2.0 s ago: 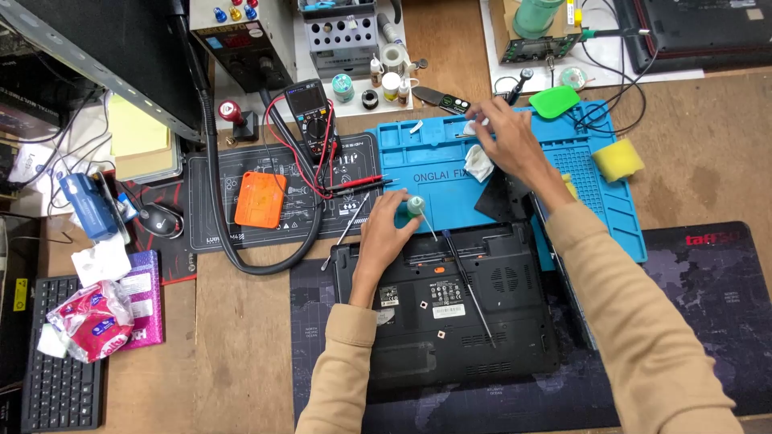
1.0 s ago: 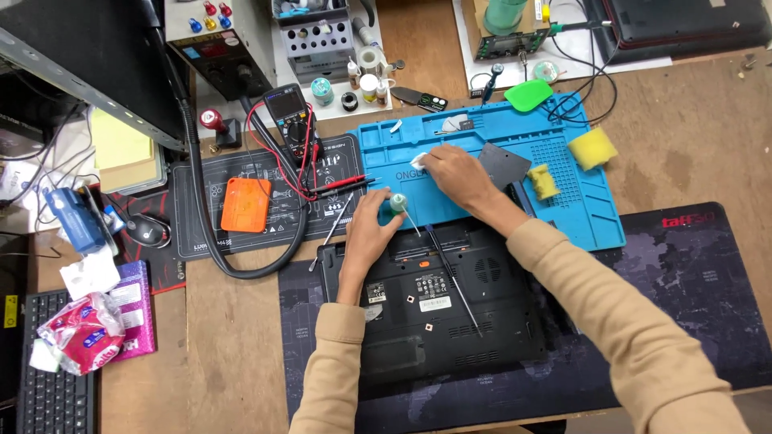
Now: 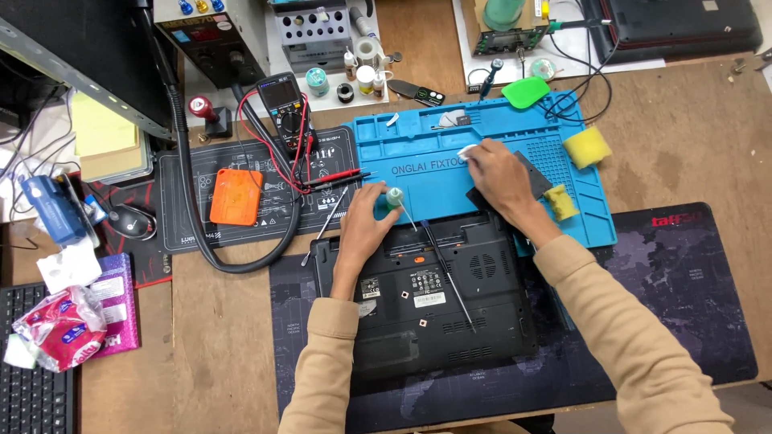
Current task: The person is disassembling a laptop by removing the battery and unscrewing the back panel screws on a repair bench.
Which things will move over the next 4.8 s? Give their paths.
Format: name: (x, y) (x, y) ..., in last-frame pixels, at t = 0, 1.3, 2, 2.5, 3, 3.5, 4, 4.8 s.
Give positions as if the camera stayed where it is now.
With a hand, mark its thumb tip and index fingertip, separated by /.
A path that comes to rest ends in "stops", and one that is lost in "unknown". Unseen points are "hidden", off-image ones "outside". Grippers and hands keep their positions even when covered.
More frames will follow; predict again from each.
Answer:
small crumpled white tissue: (466, 152) (472, 150) (529, 144) (526, 141) (500, 144) (463, 156) (435, 161) (472, 152)
right hand: (471, 160)/(468, 159) (476, 146)/(478, 152) (533, 140)/(538, 143) (528, 142)/(530, 147) (503, 143)/(504, 147) (464, 154)/(466, 156) (437, 158)/(437, 161) (469, 148)/(468, 141)

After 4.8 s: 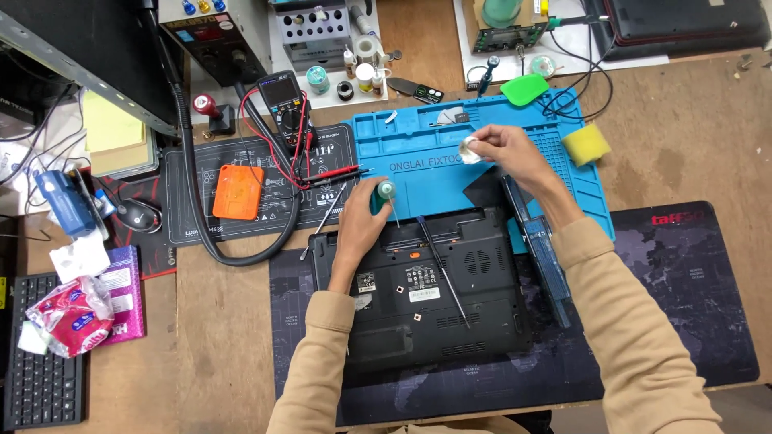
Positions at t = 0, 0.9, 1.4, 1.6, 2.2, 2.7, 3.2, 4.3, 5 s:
green needle-tip bottle: (382, 194) (388, 193) (389, 194) (390, 194) (388, 193) (388, 194) (383, 193) (382, 192) (363, 191)
small crumpled white tissue: (470, 149) (532, 136) (510, 140) (498, 142) (440, 152) (427, 164) (449, 149) (424, 176) (438, 169)
left hand: (390, 201)/(388, 178) (400, 200)/(395, 178) (400, 200)/(395, 179) (399, 201)/(395, 179) (398, 200)/(393, 177) (396, 203)/(393, 180) (393, 199)/(389, 178) (390, 198)/(386, 175) (357, 203)/(360, 181)
right hand: (468, 145)/(467, 139) (536, 139)/(538, 139) (512, 142)/(510, 142) (501, 143)/(498, 144) (443, 151)/(440, 152) (431, 167)/(424, 167) (444, 145)/(441, 140) (422, 174)/(415, 170) (435, 174)/(430, 161)

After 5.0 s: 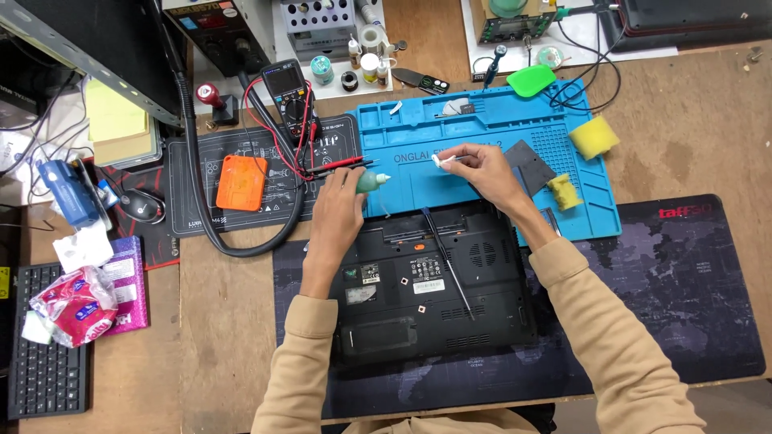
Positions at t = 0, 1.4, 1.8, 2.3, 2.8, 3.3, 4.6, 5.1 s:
green needle-tip bottle: (368, 182) (357, 184) (358, 183) (347, 179) stops
small crumpled white tissue: (444, 160) (399, 176) (398, 177) (385, 192) (384, 196) (386, 199) (403, 168) (417, 138)
left hand: (361, 194)/(365, 172) (365, 191)/(358, 172) stops
right hand: (441, 165)/(436, 152) (404, 171)/(403, 179) (402, 174)/(402, 180) (394, 189)/(392, 193) (393, 193)/(391, 199) (391, 194)/(392, 203) (409, 169)/(406, 170) (424, 143)/(424, 145)

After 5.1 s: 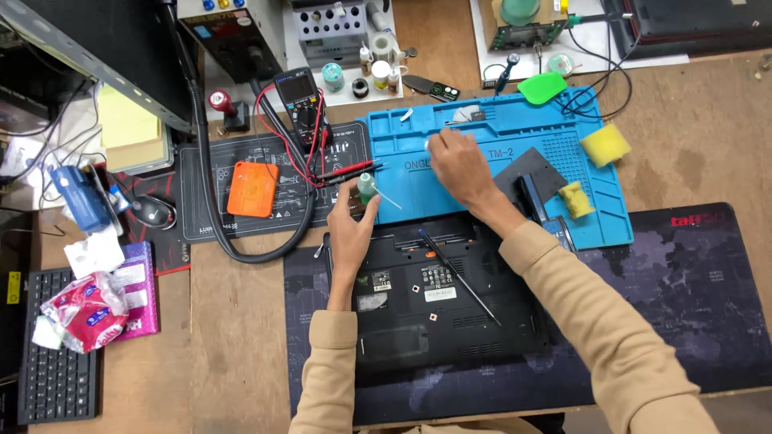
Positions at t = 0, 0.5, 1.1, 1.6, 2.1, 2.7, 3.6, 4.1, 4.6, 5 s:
green needle-tip bottle: (364, 188) (366, 189) (366, 188) (357, 191) (374, 194) stops
small crumpled white tissue: (428, 145) (427, 176) (462, 156) (392, 183) (515, 123) stops
large yellow sponge: (604, 145) (604, 145) (604, 145) (604, 145) (604, 145) (604, 146) (415, 176) (457, 155) (452, 197) (465, 191)
right hand: (435, 150)/(435, 152) (434, 178)/(434, 177) (469, 157)/(475, 156) (396, 190)/(394, 187) (526, 130)/(522, 112) (592, 159)/(598, 133) (421, 190)/(409, 175) (460, 168)/(455, 160) (462, 203)/(459, 209) (480, 189)/(477, 198)

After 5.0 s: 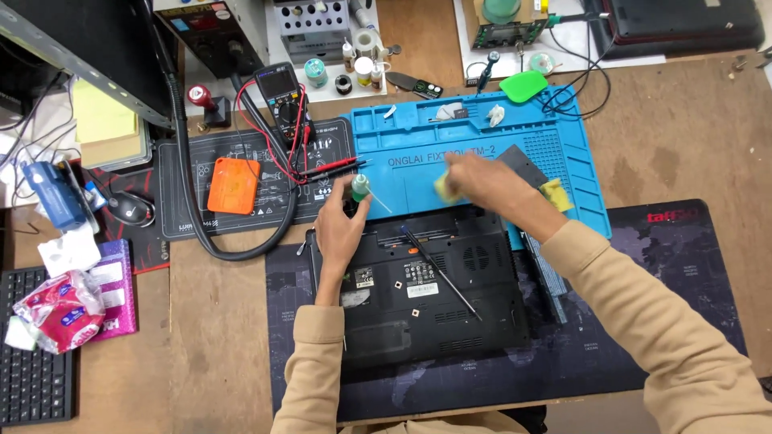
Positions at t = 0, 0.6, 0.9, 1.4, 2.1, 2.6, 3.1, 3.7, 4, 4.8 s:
green needle-tip bottle: (358, 188) (360, 189) (366, 187) (419, 171) (410, 151) (390, 109) (395, 90) stops
large yellow sponge: (448, 187) (443, 171) (536, 140) stops
small worn yellow sponge: (556, 195) (556, 195) (556, 195) (558, 183) (568, 155) stops
pink plastic tissue packet: (60, 311) (60, 311) (60, 311) (60, 311) (60, 311) (60, 311) (60, 311) (60, 311) (60, 311) (76, 306)
left hand: (369, 196)/(359, 179) (371, 198)/(359, 179) (375, 197)/(365, 178) (429, 184)/(424, 162) (414, 160)/(409, 138) (396, 119)/(390, 98) (402, 100)/(394, 81) (388, 136)/(385, 119) (298, 175)/(302, 171) (109, 297)/(94, 309)
right hand: (462, 186)/(459, 194) (458, 178)/(446, 165) (568, 143)/(566, 141) (554, 198)/(566, 177) (448, 180)/(434, 170) (427, 165)/(426, 139) (421, 169)/(423, 140) (417, 164)/(421, 142) (328, 181)/(330, 180) (136, 301)/(132, 293)

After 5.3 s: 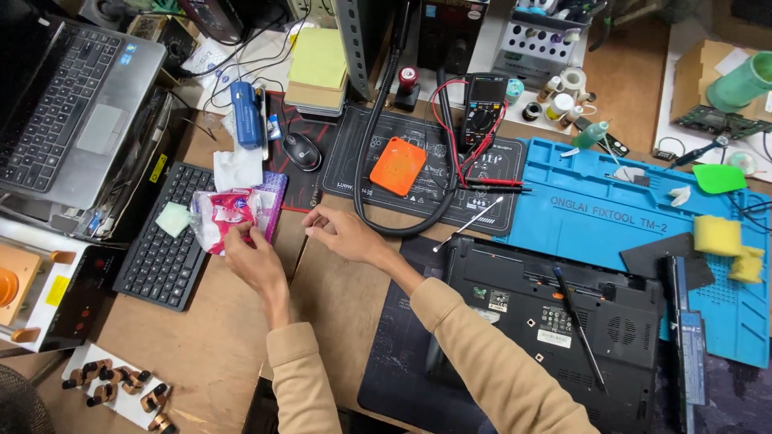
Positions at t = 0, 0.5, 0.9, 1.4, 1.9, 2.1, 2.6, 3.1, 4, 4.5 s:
pink plastic tissue packet: (227, 218) (321, 191) (316, 194) (327, 193) (486, 168) (600, 138) (662, 100) (642, 119) stops
white tissue sheet: (238, 168) (238, 168) (236, 168) (245, 154) (450, 144) (543, 131) (698, 112) (643, 154) (755, 178) (756, 195)
long dark screwdriver: (579, 328) (579, 328) (579, 328) (579, 328) (579, 328) (579, 328) (579, 328) (579, 328) (579, 328) (559, 274)
left hand: (253, 230)/(251, 227) (317, 208)/(320, 205) (273, 185)/(266, 181) (271, 187)/(258, 174) (442, 186)/(444, 163) (519, 178)/(526, 152) (645, 164)/(659, 137) (617, 181)/(629, 156) (558, 241)/(568, 227) (560, 244)/(568, 235)
right hand: (308, 233)/(304, 224) (331, 197)/(347, 177) (327, 196)/(342, 180) (342, 196)/(356, 180) (522, 181)/(526, 171) (636, 162)/(639, 159) (708, 116)/(712, 130) (638, 174)/(642, 166) (728, 192)/(739, 179) (557, 287)/(563, 273)

